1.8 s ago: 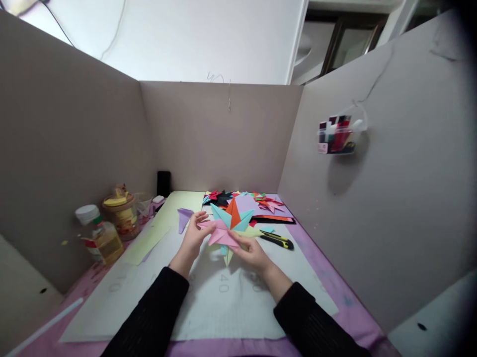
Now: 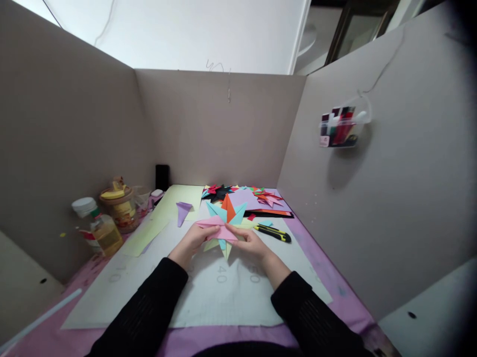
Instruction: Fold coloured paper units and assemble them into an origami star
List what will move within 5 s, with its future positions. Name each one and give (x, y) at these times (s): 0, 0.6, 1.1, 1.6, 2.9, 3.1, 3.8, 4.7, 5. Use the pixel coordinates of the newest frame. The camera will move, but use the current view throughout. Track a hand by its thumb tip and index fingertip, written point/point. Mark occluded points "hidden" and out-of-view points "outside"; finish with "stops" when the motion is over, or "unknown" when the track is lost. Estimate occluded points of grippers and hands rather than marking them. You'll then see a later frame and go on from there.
multicoloured origami star: (226, 224) (227, 230) (227, 230) (223, 227) (222, 222) (222, 222) (225, 223) (241, 212) (225, 226)
left hand: (221, 228)/(222, 224) (221, 230)/(222, 224) (223, 232)/(222, 226) (220, 224)/(220, 220) (218, 221)/(218, 216) (219, 221)/(219, 216) (221, 223)/(221, 217) (214, 217)/(209, 216) (203, 212)/(227, 219)
right hand: (230, 243)/(225, 225) (244, 221)/(243, 222) (242, 221)/(246, 229) (240, 222)/(239, 219) (242, 220)/(242, 222) (242, 220)/(243, 224) (233, 227)/(231, 222) (241, 220)/(242, 215) (236, 231)/(232, 223)

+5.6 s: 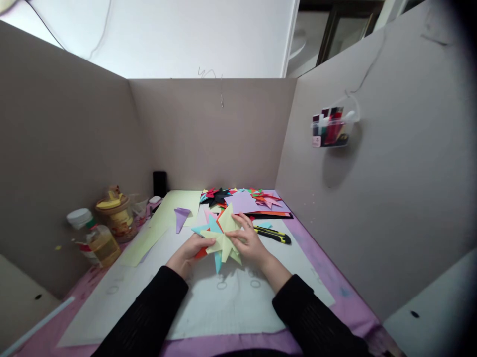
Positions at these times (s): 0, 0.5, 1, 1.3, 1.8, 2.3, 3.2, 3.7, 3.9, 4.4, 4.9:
multicoloured origami star: (221, 236) (223, 247) (228, 252) (221, 229) (221, 218) (221, 220) (221, 232) (220, 232) (225, 224) (216, 220) (219, 216)
left hand: (217, 241)/(222, 233) (221, 252)/(227, 243) (207, 229)/(228, 240) (192, 217)/(222, 224) (220, 232)/(222, 223) (217, 229)/(220, 227) (215, 246)/(220, 233) (216, 239)/(216, 228) (211, 225)/(205, 213) (216, 228)/(215, 225) (224, 239)/(223, 219)
right hand: (234, 237)/(225, 235) (232, 236)/(224, 207) (231, 244)/(218, 208) (229, 226)/(230, 213) (229, 221)/(245, 213) (230, 227)/(227, 223) (225, 238)/(223, 229) (225, 239)/(221, 230) (228, 229)/(227, 222) (228, 226)/(232, 221) (214, 238)/(221, 215)

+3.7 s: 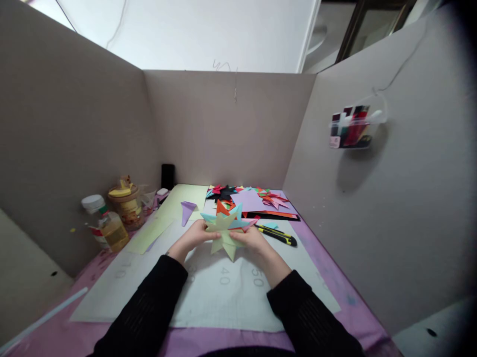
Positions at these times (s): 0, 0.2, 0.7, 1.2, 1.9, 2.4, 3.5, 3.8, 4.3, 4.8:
multicoloured origami star: (225, 228) (231, 220) (222, 215) (225, 212) (226, 219) (222, 219) (224, 222) stops
left hand: (221, 234)/(222, 224) (217, 220)/(211, 208) (222, 224)/(221, 220) (229, 235)/(229, 215) (214, 217)/(199, 205) (217, 219)/(216, 215) (207, 219)/(196, 194) (212, 225)/(210, 202) (216, 225)/(212, 204) (218, 223)/(214, 217)
right hand: (230, 235)/(227, 226) (234, 225)/(233, 218) (234, 222)/(238, 218) (219, 233)/(227, 211) (232, 224)/(230, 217) (230, 226)/(227, 220) (229, 230)/(228, 223) stops

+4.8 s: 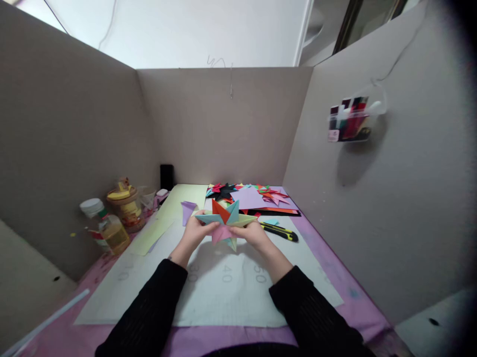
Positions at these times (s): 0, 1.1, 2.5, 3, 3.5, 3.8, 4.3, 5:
left hand: (219, 222)/(215, 216) (216, 226)/(216, 224) (217, 219)/(207, 203) (217, 220)/(212, 224) (219, 220)/(218, 218) (222, 224)/(221, 217) stops
right hand: (229, 229)/(227, 220) (234, 224)/(231, 222) (234, 218)/(234, 212) (231, 225)/(229, 215) (232, 222)/(231, 215) (233, 220)/(230, 214) (240, 213)/(234, 209) (236, 218)/(235, 213)

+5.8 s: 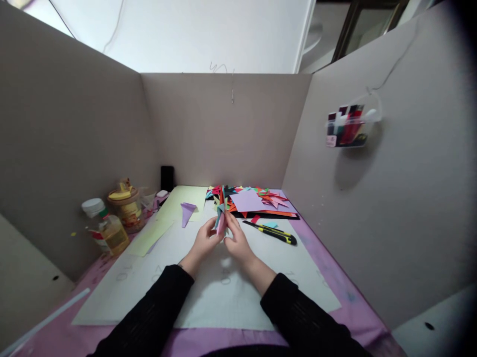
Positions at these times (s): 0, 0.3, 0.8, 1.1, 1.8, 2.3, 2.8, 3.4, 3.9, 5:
multicoloured origami star: (222, 213) (227, 214) (221, 223) (219, 220) (222, 219) (224, 229) (225, 228) (222, 231) (217, 230) (220, 219)
left hand: (226, 233)/(225, 218) (219, 224)/(226, 218) (218, 225)/(192, 203) (215, 221)/(194, 207) (214, 223)/(191, 203) (219, 231)/(206, 204) (220, 231)/(209, 207) (201, 230)/(215, 219) (210, 231)/(212, 230) (218, 225)/(221, 223)
right hand: (222, 235)/(222, 212) (221, 234)/(224, 213) (227, 235)/(221, 223) (247, 221)/(226, 216) (232, 228)/(227, 222) (232, 232)/(227, 227) (231, 230)/(229, 222) (232, 233)/(229, 225) (228, 228)/(226, 214) unknown

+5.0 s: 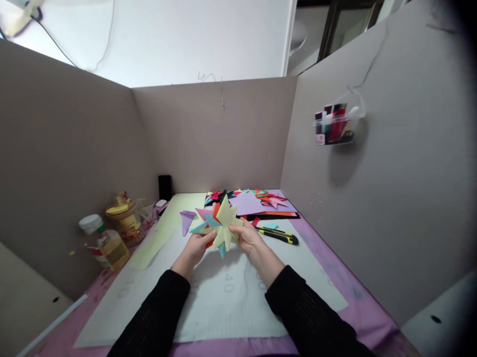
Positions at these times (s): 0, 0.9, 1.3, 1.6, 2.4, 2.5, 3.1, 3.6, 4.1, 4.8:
multicoloured origami star: (219, 225) (224, 229) (226, 227) (223, 234) (227, 226) (227, 226) (230, 226) (223, 230) (218, 241) (210, 252)
left hand: (217, 232)/(221, 229) (216, 232)/(218, 226) (217, 232)/(219, 225) (213, 237)/(218, 232) (217, 229)/(219, 223) (218, 230)/(219, 224) (223, 242)/(228, 234) (215, 230)/(215, 227) (211, 236)/(212, 233) (197, 238)/(198, 232)

